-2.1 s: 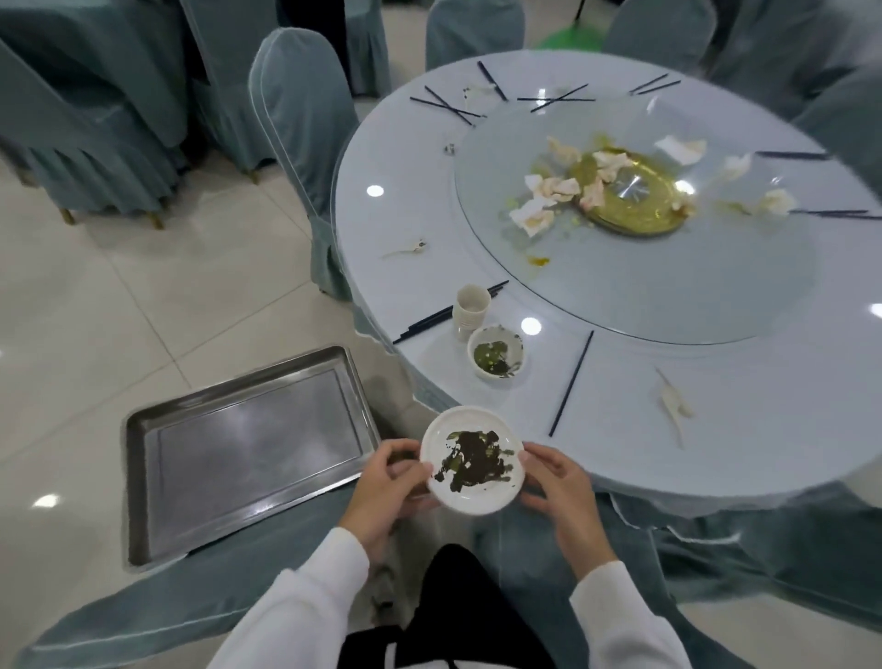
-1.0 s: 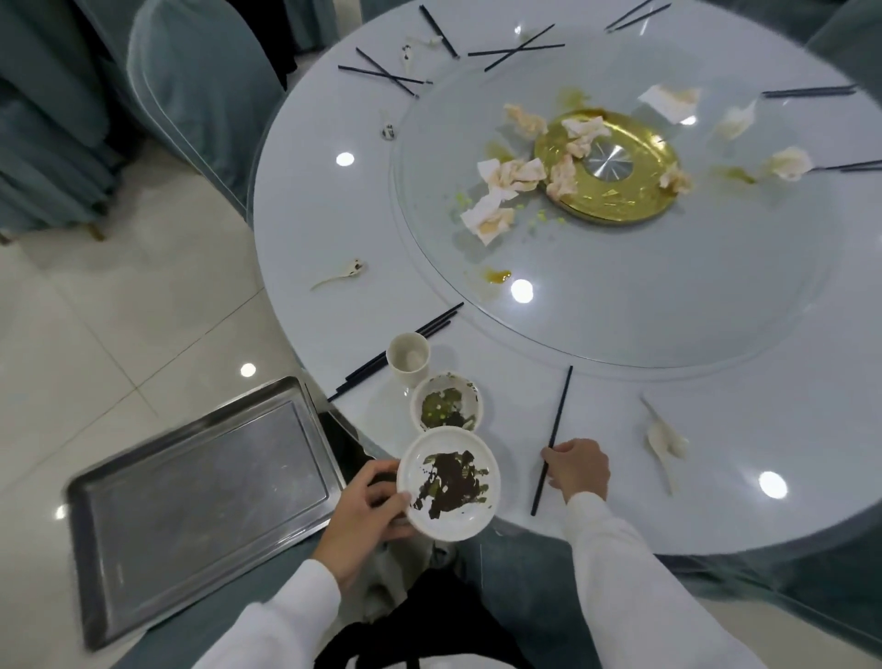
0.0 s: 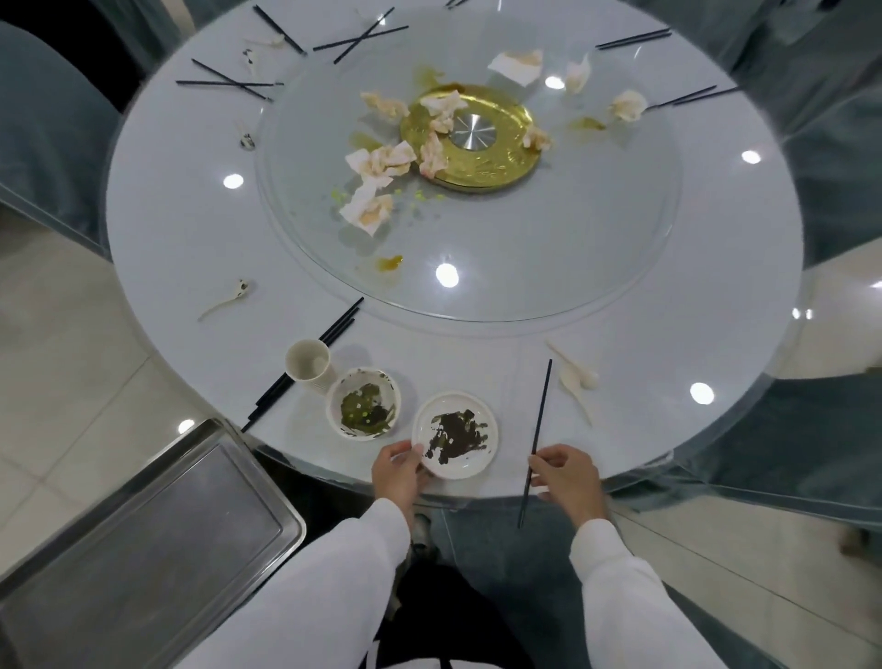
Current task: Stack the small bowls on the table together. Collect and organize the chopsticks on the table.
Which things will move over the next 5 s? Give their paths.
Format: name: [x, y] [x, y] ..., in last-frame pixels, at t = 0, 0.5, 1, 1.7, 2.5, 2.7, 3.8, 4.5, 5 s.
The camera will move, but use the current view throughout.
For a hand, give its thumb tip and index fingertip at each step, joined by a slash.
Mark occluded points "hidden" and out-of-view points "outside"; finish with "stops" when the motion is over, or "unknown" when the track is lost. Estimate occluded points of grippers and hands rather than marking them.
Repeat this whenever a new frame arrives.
black chopstick: [535, 443] [498, 437] [379, 467] [363, 363] [384, 303] [390, 303] [385, 331] [410, 339] [425, 337]
bundle of black chopsticks: [287, 379] [287, 379] [287, 379] [291, 371] [315, 355] [305, 352] [290, 384] [305, 387] [298, 385]
left hand: [421, 451]/[415, 447] [400, 513]/[400, 503] [366, 557]/[374, 555] [250, 440]/[253, 429] [276, 394]/[265, 394] [276, 398]/[267, 403] [294, 420]/[291, 428] [317, 411]/[300, 432] [306, 423]/[304, 424]
right hand: [531, 458]/[535, 455] [494, 449]/[495, 447] [375, 496]/[383, 489] [370, 380]/[374, 382] [391, 330]/[394, 333] [397, 329]/[399, 330] [390, 349]/[393, 353] [412, 359]/[415, 361] [427, 357]/[429, 360]

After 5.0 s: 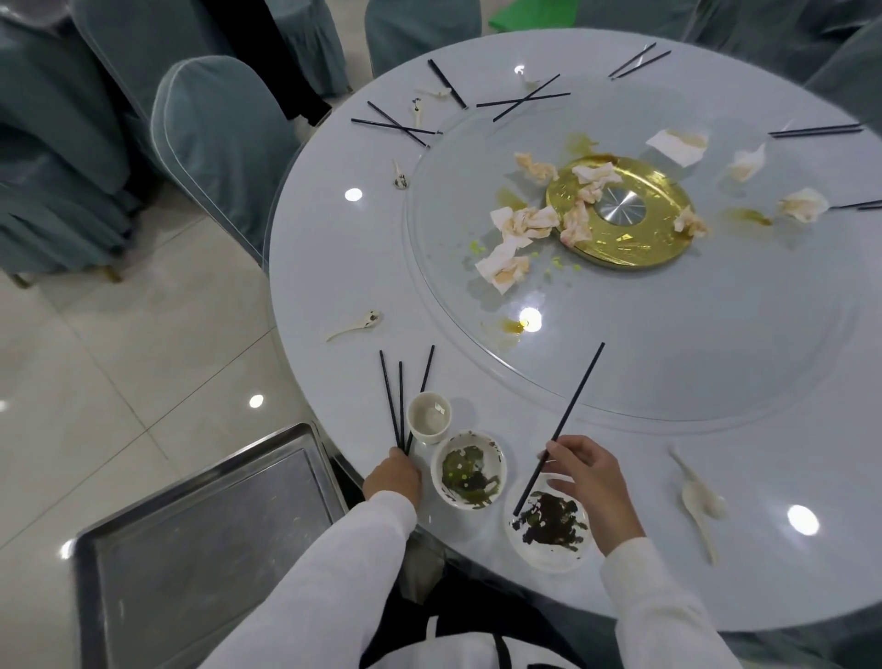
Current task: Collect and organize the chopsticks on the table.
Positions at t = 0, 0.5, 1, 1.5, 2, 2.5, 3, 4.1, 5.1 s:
black chopstick: [560, 429] [556, 443] [460, 456] [368, 459] [319, 517] hidden hidden hidden hidden
bundle of black chopsticks: [401, 425] [396, 434] [370, 443] [298, 486] [267, 590] outside outside outside outside
left hand: [403, 468]/[400, 467] [403, 466]/[398, 476] [385, 473]/[390, 486] [330, 518]/[348, 515] [308, 630]/[330, 580] outside/[320, 651] outside outside outside
right hand: [550, 444]/[549, 446] [545, 458]/[545, 459] [462, 473]/[455, 466] [350, 485]/[366, 468] [311, 575]/[299, 562] outside outside outside outside

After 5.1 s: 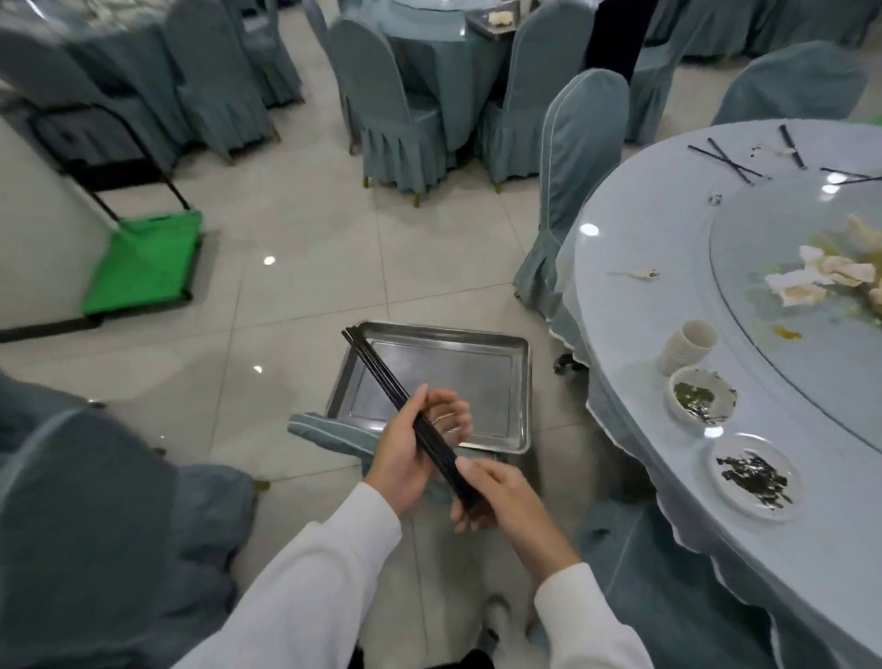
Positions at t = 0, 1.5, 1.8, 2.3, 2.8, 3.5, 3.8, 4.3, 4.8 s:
bundle of black chopsticks: [412, 418] [190, 262] [231, 230] [274, 179] [348, 138] [457, 109] [497, 88] [565, 77] [638, 69]
left hand: [429, 389]/[456, 402] [201, 239]/[224, 241] [246, 214]/[264, 219] [284, 170]/[300, 176] [359, 133]/[372, 140] [466, 106]/[477, 116] [507, 84]/[518, 93] [573, 75]/[584, 82] [654, 63]/[661, 77]
right hand: [457, 453]/[444, 482] [219, 266]/[220, 283] [280, 245]/[275, 252] [305, 192]/[302, 197] [384, 154]/[381, 156] [481, 122]/[480, 125] [513, 108]/[511, 110] [583, 102]/[580, 106] [682, 112]/[678, 115]

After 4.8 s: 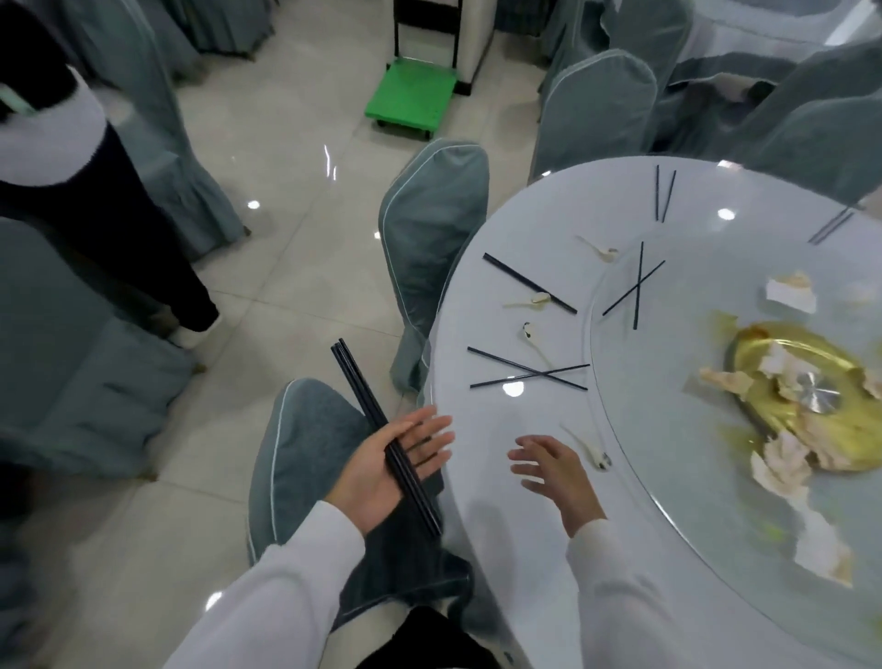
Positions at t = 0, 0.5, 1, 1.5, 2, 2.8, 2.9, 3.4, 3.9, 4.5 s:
bundle of black chopsticks: [387, 439] [392, 412] [389, 429] [415, 425] [433, 429] [376, 428] [374, 427] [362, 430] [363, 442] [192, 481]
black chopstick: [529, 375] [529, 371] [524, 378] [501, 379] [452, 432] [379, 422] [377, 422] [366, 425] [373, 437] [220, 491]
black chopstick: [528, 368] [528, 368] [528, 368] [528, 368] [528, 368] [527, 366] [528, 366] [518, 367] [440, 415] [249, 465]
left hand: [415, 422]/[435, 416] [415, 402]/[433, 392] [408, 413]/[424, 400] [443, 399]/[455, 404] [450, 402]/[478, 410] [387, 401]/[411, 401] [386, 403]/[407, 403] [376, 404]/[399, 404] [384, 418]/[408, 422] [218, 456]/[253, 473]
right hand: [526, 444]/[517, 444] [531, 385]/[531, 377] [528, 375]/[525, 373] [511, 374]/[508, 373] [461, 427]/[455, 427] [535, 379]/[528, 362] [538, 376]/[529, 365] [523, 371]/[521, 369] [441, 410]/[433, 402] [239, 455]/[231, 454]

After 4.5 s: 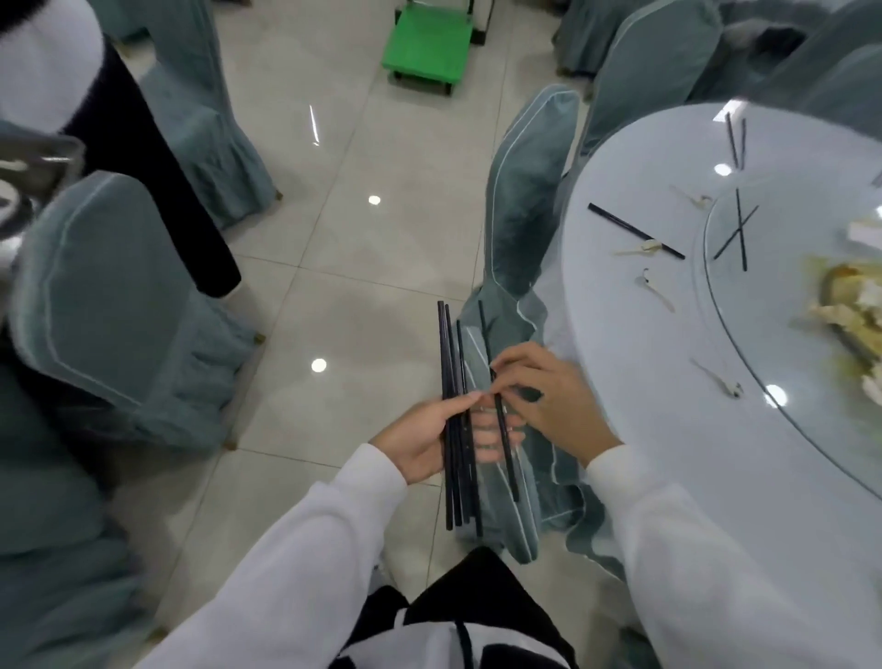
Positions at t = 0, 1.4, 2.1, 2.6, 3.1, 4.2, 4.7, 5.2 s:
bundle of black chopsticks: [456, 418] [453, 210] [534, 158] [555, 115] [572, 116] [589, 111] [578, 124] [583, 130]
black chopstick: [469, 428] [459, 217] hidden hidden hidden hidden hidden hidden
black chopstick: [499, 401] [515, 199] [555, 139] [571, 121] hidden hidden hidden hidden
pair of black chopsticks: [637, 230] [637, 230] [637, 230] [637, 230] [637, 230] [634, 228] [629, 218] [632, 173]
left hand: [484, 393]/[512, 408] [474, 204]/[492, 211] [554, 153]/[565, 158] [572, 107]/[577, 113] [591, 109]/[597, 115] [600, 114]/[611, 123] [590, 123]/[599, 134] [598, 127]/[604, 140]
right hand: [500, 391]/[494, 391] [507, 201]/[498, 193] [560, 162]/[553, 163] [604, 156]/[588, 147] [598, 147]/[586, 133] [620, 211]/[613, 212] [615, 211]/[610, 210] [620, 159]/[618, 168]

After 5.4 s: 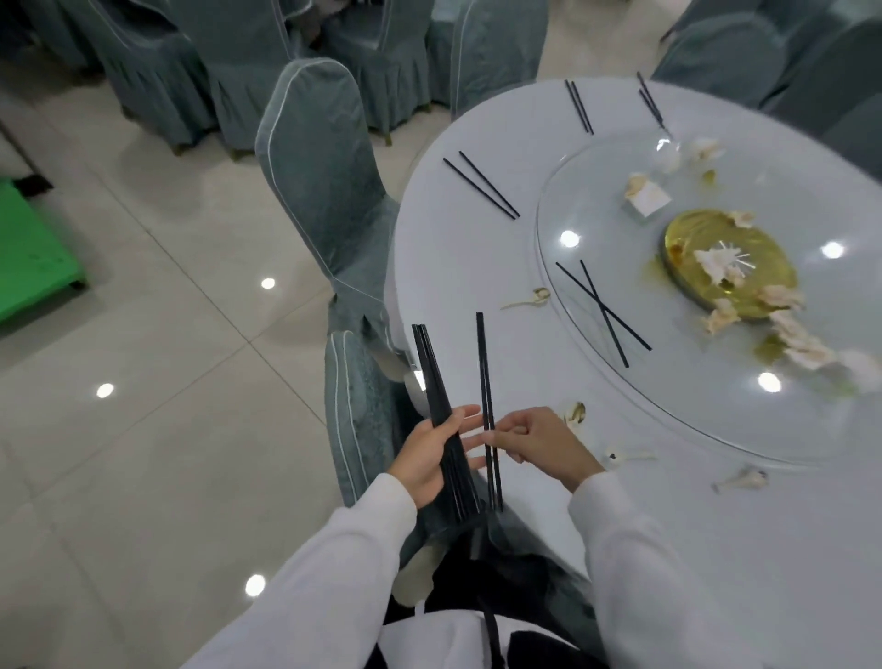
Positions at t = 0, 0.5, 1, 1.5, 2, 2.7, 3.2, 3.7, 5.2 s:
bundle of black chopsticks: [445, 423] [469, 445] [462, 406] [429, 398] [424, 409] [482, 382] [503, 392] [472, 407] [381, 383]
black chopstick: [604, 306] [604, 306] [604, 306] [604, 306] [600, 300] [516, 357] hidden hidden hidden
left hand: [462, 410]/[480, 412] [485, 438]/[500, 448] [473, 394]/[489, 399] [439, 385]/[452, 386] [437, 392]/[449, 392] [495, 372]/[502, 374] [507, 386]/[511, 384] [482, 397]/[489, 394] [391, 375]/[406, 371]
right hand: [481, 433]/[496, 449] [488, 456]/[498, 481] [589, 398]/[585, 400] [607, 334]/[627, 323] [617, 325]/[633, 317] [543, 377]/[546, 383] [529, 412]/[537, 418] [620, 338]/[635, 332] [410, 430]/[412, 434]

